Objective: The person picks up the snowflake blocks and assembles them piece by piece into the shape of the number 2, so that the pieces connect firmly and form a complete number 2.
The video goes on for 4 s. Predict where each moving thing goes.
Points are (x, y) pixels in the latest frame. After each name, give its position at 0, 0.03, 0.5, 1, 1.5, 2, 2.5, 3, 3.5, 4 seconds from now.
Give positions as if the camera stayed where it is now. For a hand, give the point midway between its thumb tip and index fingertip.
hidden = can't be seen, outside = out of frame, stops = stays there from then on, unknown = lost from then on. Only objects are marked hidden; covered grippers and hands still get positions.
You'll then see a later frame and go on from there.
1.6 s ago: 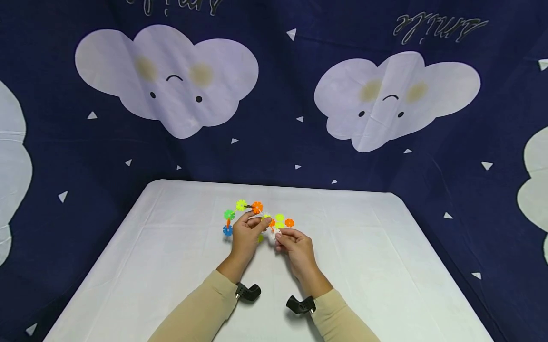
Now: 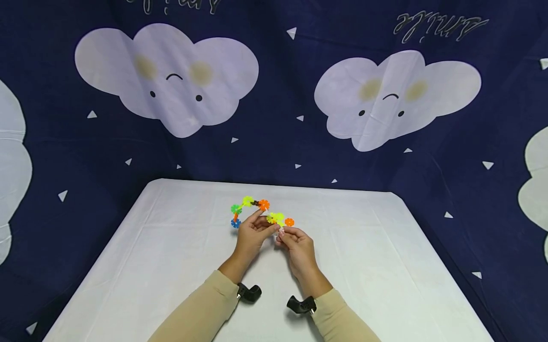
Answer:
multicolored snowflake block chain: (264, 205) (264, 205) (264, 204) (248, 200) (241, 199) (241, 199) (240, 199) (237, 198) (236, 197) (242, 198)
white snowflake block: (279, 231) (279, 231) (277, 230) (265, 222) (261, 220) (261, 221) (260, 220) (258, 220) (258, 219) (264, 219)
yellow snowflake block: (260, 237) (260, 237) (260, 237) (260, 237) (260, 237) (261, 236) (271, 240) (283, 227) (283, 226) (276, 227)
left hand: (271, 217) (271, 217) (271, 216) (257, 210) (251, 207) (251, 208) (249, 206) (247, 206) (247, 206) (252, 206)
right hand: (281, 231) (281, 231) (279, 232) (268, 242) (260, 239) (262, 237) (273, 237) (286, 230) (287, 226) (279, 229)

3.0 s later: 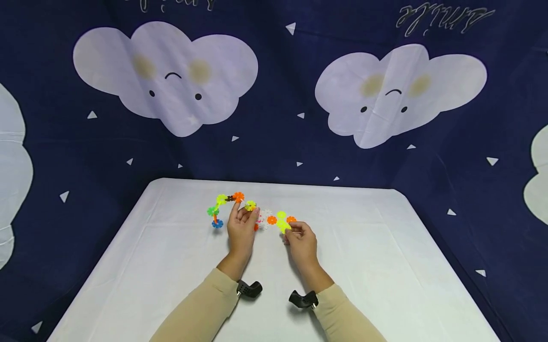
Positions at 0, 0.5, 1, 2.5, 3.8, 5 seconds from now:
multicolored snowflake block chain: (238, 197) (237, 196) (243, 197) (250, 202) (252, 202) (248, 195)
white snowflake block: (259, 219) (260, 218) (266, 218) (273, 222) (277, 223) (271, 220)
left hand: (248, 205) (248, 205) (253, 205) (263, 212) (276, 218) (270, 217)

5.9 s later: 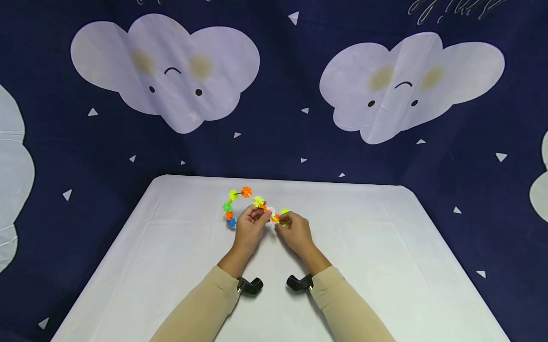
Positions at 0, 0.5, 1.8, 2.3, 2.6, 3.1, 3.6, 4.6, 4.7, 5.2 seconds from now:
multicolored snowflake block chain: (246, 192) (244, 192) (238, 183) (229, 181) (231, 182) (235, 182) stops
white snowflake block: (269, 214) (265, 216) (262, 208) (255, 202) (257, 203) (259, 205) stops
yellow snowflake block: (275, 220) (268, 222) (266, 216) (260, 210) (262, 210) (264, 212) stops
left hand: (269, 212) (264, 213) (262, 205) (255, 200) (256, 200) (258, 201) (260, 201) stops

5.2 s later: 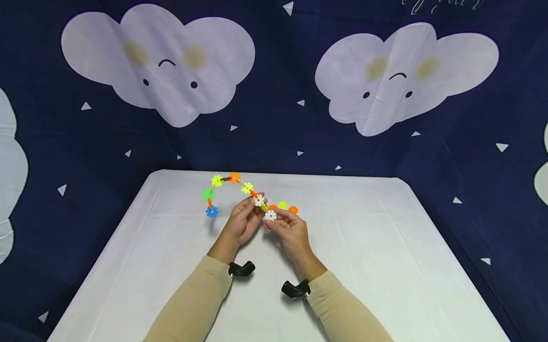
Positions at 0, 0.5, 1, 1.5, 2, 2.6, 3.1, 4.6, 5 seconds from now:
multicolored snowflake block chain: (234, 178) (230, 182) (231, 183) (231, 184) (235, 182) (247, 177) (255, 173) (264, 168) (260, 170)
white snowflake block: (259, 199) (259, 200) (260, 200) (260, 202) (261, 203) (268, 200) (272, 201) (264, 200) (264, 201)
yellow snowflake block: (264, 207) (265, 206) (266, 207) (267, 207) (267, 209) (272, 208) (275, 208) (264, 208) (264, 209)
left hand: (258, 198) (258, 198) (258, 198) (259, 200) (261, 202) (266, 201) (276, 209) (267, 208) (267, 211)
right hand: (272, 217) (273, 216) (273, 215) (274, 215) (273, 217) (275, 217) (278, 217) (289, 212) (288, 211)

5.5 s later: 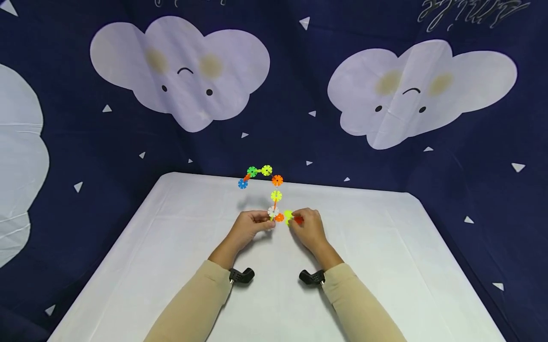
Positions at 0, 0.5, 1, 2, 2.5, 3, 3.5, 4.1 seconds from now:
multicolored snowflake block chain: (277, 180) (282, 185) (284, 185) (275, 188) (280, 193) (284, 197) stops
white snowflake block: (273, 212) (275, 215) (276, 216) (273, 218) (276, 221) (277, 223) stops
yellow snowflake block: (289, 219) (290, 221) (292, 225) (281, 227) stops
right hand: (292, 218) (291, 223) (293, 224) (283, 230) stops

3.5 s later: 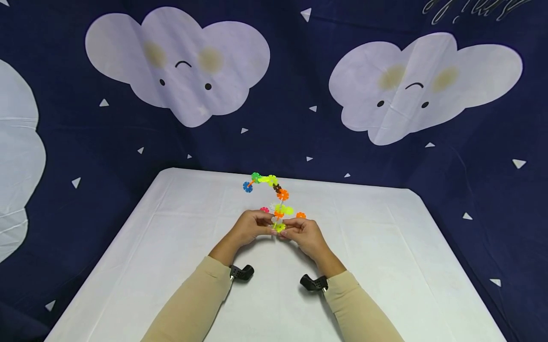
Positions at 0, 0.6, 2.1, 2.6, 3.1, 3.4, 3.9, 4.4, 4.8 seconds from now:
multicolored snowflake block chain: (283, 195) (285, 196) (288, 193) (289, 193) (288, 192) (279, 186) (276, 185) (277, 181) (279, 181)
right hand: (283, 228) (285, 228) (285, 224) (283, 228) (282, 230) (299, 215) (300, 218) (293, 225) (292, 219)

